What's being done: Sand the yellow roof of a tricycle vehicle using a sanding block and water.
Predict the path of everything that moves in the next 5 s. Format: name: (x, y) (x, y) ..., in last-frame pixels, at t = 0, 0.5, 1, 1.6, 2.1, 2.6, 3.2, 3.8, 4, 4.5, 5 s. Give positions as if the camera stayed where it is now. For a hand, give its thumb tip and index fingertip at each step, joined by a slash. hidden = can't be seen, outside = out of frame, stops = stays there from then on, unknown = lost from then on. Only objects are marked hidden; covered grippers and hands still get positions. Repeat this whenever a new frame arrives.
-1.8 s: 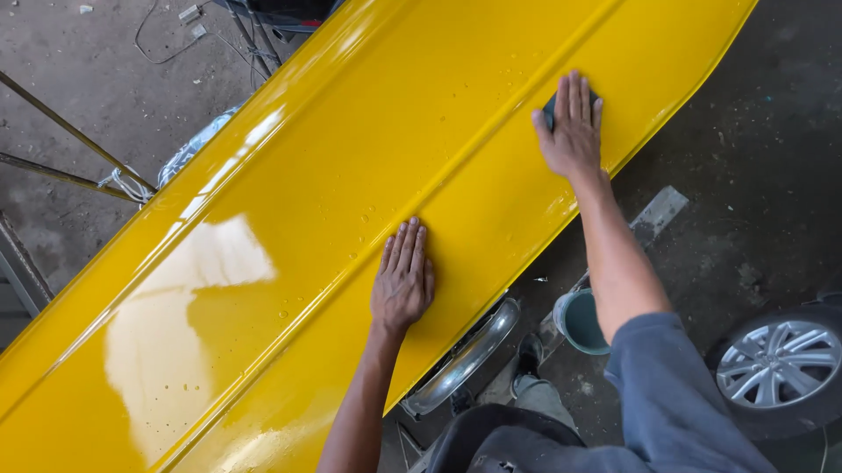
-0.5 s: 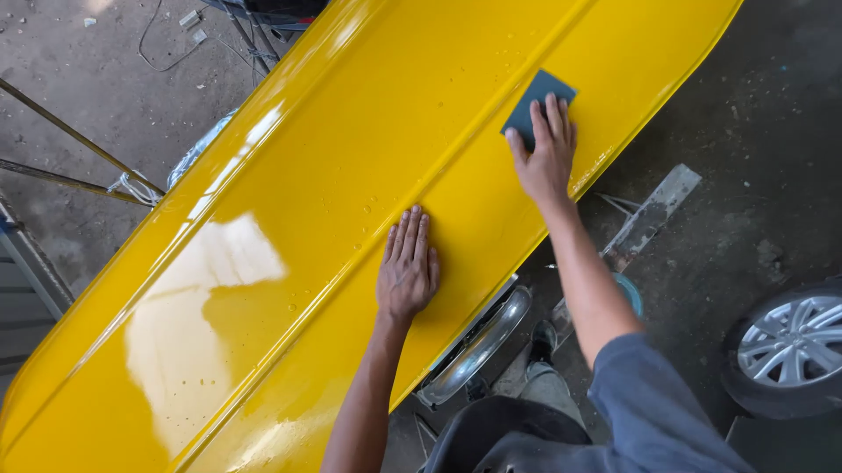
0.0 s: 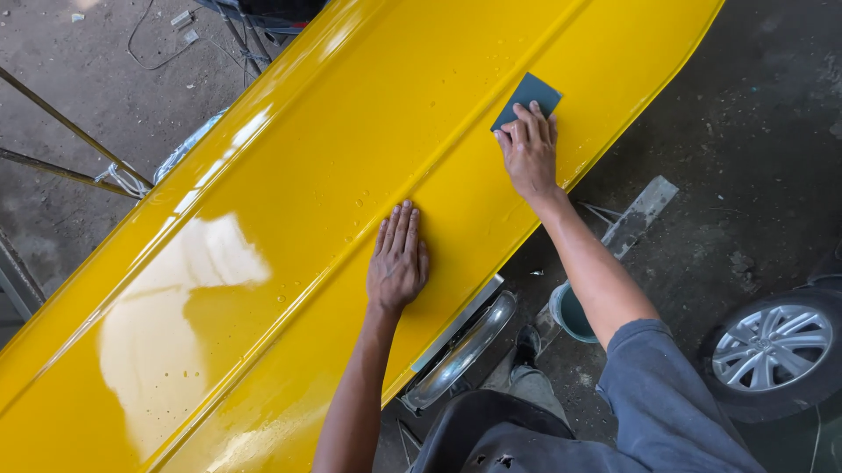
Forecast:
dark teal sanding pad: (528, 105) (596, 99) (592, 119) (501, 179) (491, 167) (527, 85) (476, 138) (539, 130) (534, 135) (507, 185) (517, 182)
left hand: (421, 244)/(412, 210) (424, 245)/(414, 211) (424, 246)/(415, 212) (417, 242)/(409, 207) (417, 239)/(408, 204) (418, 232)/(409, 196) (413, 230)/(403, 194) (413, 231)/(405, 198) stops
right hand: (497, 134)/(508, 130) (670, 85)/(625, 78) (569, 121)/(598, 96) (490, 184)/(518, 147) (481, 182)/(505, 141) (506, 99)/(539, 61) (455, 157)/(486, 117) (516, 141)/(554, 113) (513, 147)/(550, 120) (489, 196)/(529, 170) (500, 186)/(542, 164)

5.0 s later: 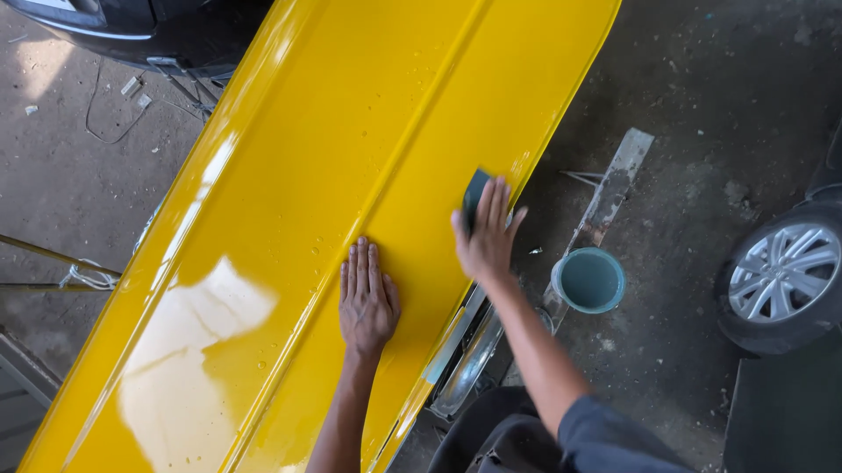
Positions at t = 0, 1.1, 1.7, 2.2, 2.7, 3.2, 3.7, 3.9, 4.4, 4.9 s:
dark teal sanding pad: (478, 197) (543, 97) (470, 186) (483, 169) (484, 113) (516, 77) (486, 129) (562, 73) outside (564, 18)
left hand: (386, 277)/(370, 246) (387, 278)/(370, 249) (395, 273)/(378, 244) (408, 277)/(391, 249) (411, 251)/(390, 231) (404, 255)/(385, 234) (454, 246)/(416, 243) (450, 230)/(406, 248) (463, 223)/(421, 245) (464, 217)/(421, 239)
right hand: (462, 205)/(499, 173) (521, 106)/(561, 85) (459, 209)/(480, 165) (485, 191)/(492, 144) (492, 147)/(481, 97) (531, 102)/(510, 64) (527, 141)/(483, 128) (588, 90)/(544, 62) (606, 17)/outside (577, 54)/(532, 18)

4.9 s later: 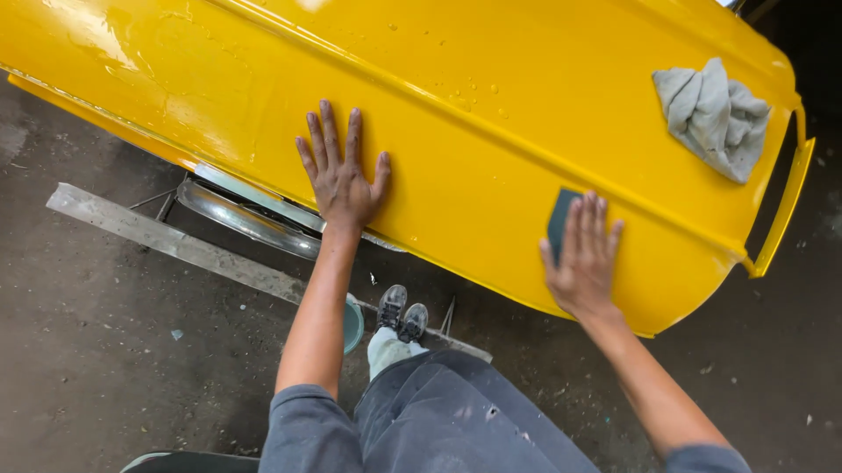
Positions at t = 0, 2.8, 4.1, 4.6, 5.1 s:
dark teal sanding pad: (567, 223) hidden (434, 78) (490, 95) (485, 136)
left hand: (383, 156)/(353, 112) (547, 181)/(540, 151) (453, 76)/(425, 56) (499, 101)/(482, 79) (504, 143)/(474, 131)
right hand: (538, 239)/(568, 195) (670, 116)/(663, 116) (599, 114)/(600, 96) (598, 105)/(600, 90) (602, 107)/(604, 90)

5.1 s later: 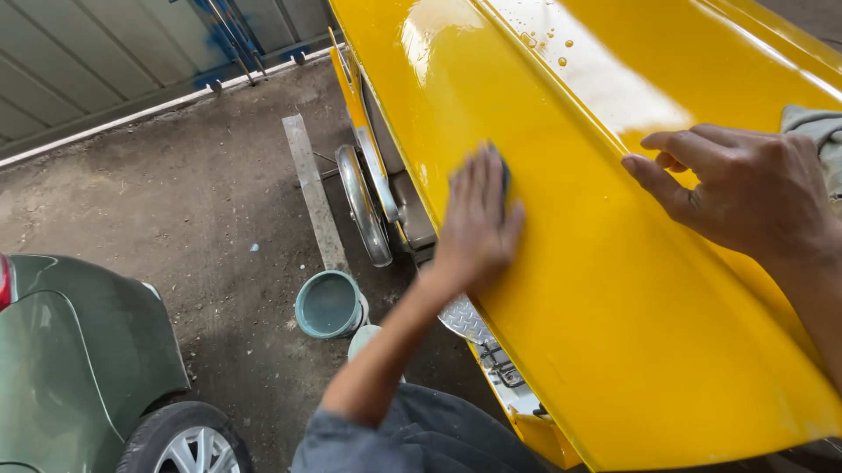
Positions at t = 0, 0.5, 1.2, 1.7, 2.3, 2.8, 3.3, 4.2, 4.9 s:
dark teal sanding pad: (497, 179) (508, 200) (433, 72) (451, 69) (543, 156) (586, 199) (609, 261) (578, 237) (588, 147)
left hand: (517, 210)/(487, 160) (542, 224)/(496, 176) (456, 78)/(415, 60) (474, 81)/(448, 51) (560, 177)/(541, 128) (587, 198)/(575, 151) (605, 260)/(601, 193) (587, 252)/(565, 207) (607, 171)/(603, 136)
right hand: (632, 167)/(652, 155) (648, 168)/(663, 157) (666, 176)/(682, 162) (651, 175)/(667, 162) (642, 159)/(659, 149) (642, 157)/(664, 154) (655, 165)/(673, 158) (692, 120)/(719, 116) (708, 137)/(725, 131)

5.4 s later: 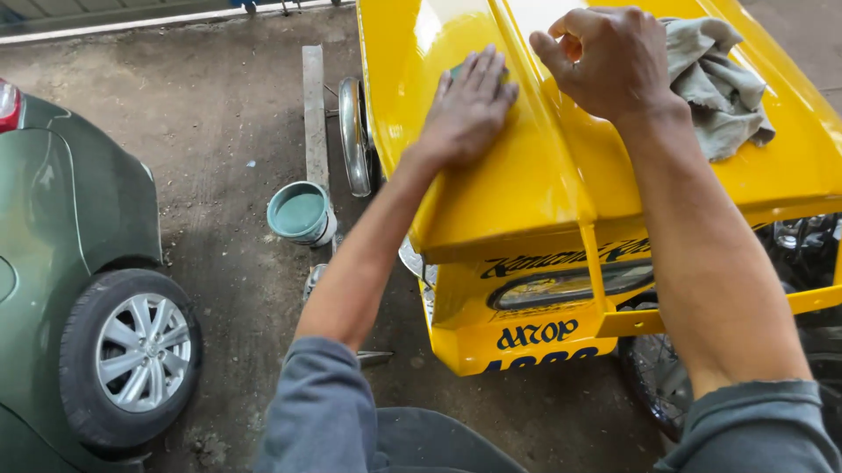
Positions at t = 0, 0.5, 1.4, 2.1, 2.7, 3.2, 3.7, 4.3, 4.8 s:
dark teal sanding pad: (471, 76) (521, 127) (464, 132) (439, 114) (467, 127) (485, 163) (494, 206) (519, 173) (521, 168)
left hand: (507, 104)/(503, 65) (541, 146)/(522, 93) (484, 134)/(437, 106) (462, 109)/(414, 89) (489, 129)/(437, 100) (514, 182)/(462, 135) (520, 233)/(471, 174) (532, 194)/(514, 132) (533, 195)/(520, 135)
right hand: (541, 44)/(558, 48) (546, 40)/(559, 39) (524, 38)/(545, 35) (543, 38)/(554, 35) (557, 41)/(563, 32) (556, 34)/(558, 27) (529, 50)/(545, 47) (528, 54)/(544, 54) (542, 54)/(556, 56)

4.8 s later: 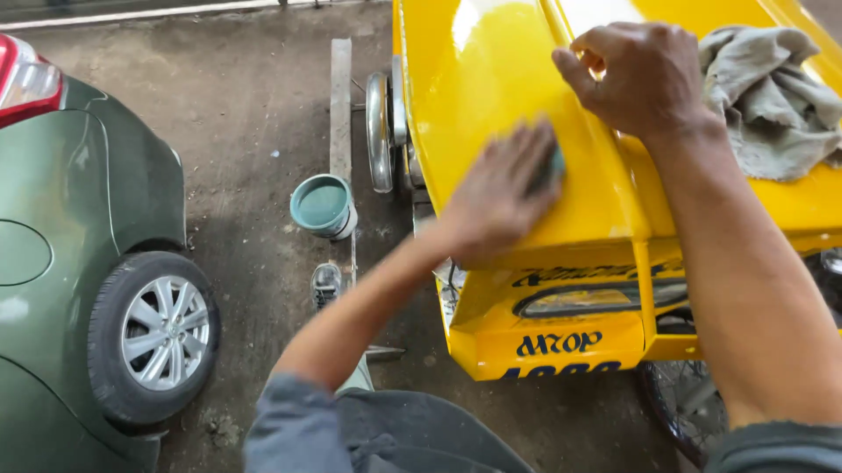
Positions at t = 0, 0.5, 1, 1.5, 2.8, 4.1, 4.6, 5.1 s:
dark teal sanding pad: (543, 166) (528, 96) (582, 213) (503, 239) (538, 179) (510, 163) (555, 168) (580, 160)
left hand: (554, 193)/(545, 132) (550, 116)/(551, 77) (577, 270)/(604, 202) (516, 285)/(547, 224) (540, 203)/(553, 144) (534, 183)/(508, 120) (572, 190)/(571, 121) (580, 188)/(597, 130)
right hand: (575, 52)/(590, 56) (581, 54)/(597, 58) (576, 58)/(592, 59) (585, 55)/(594, 56) (569, 61)/(588, 63) (569, 60)/(587, 50) (611, 36)/(603, 20) (610, 44)/(603, 24)

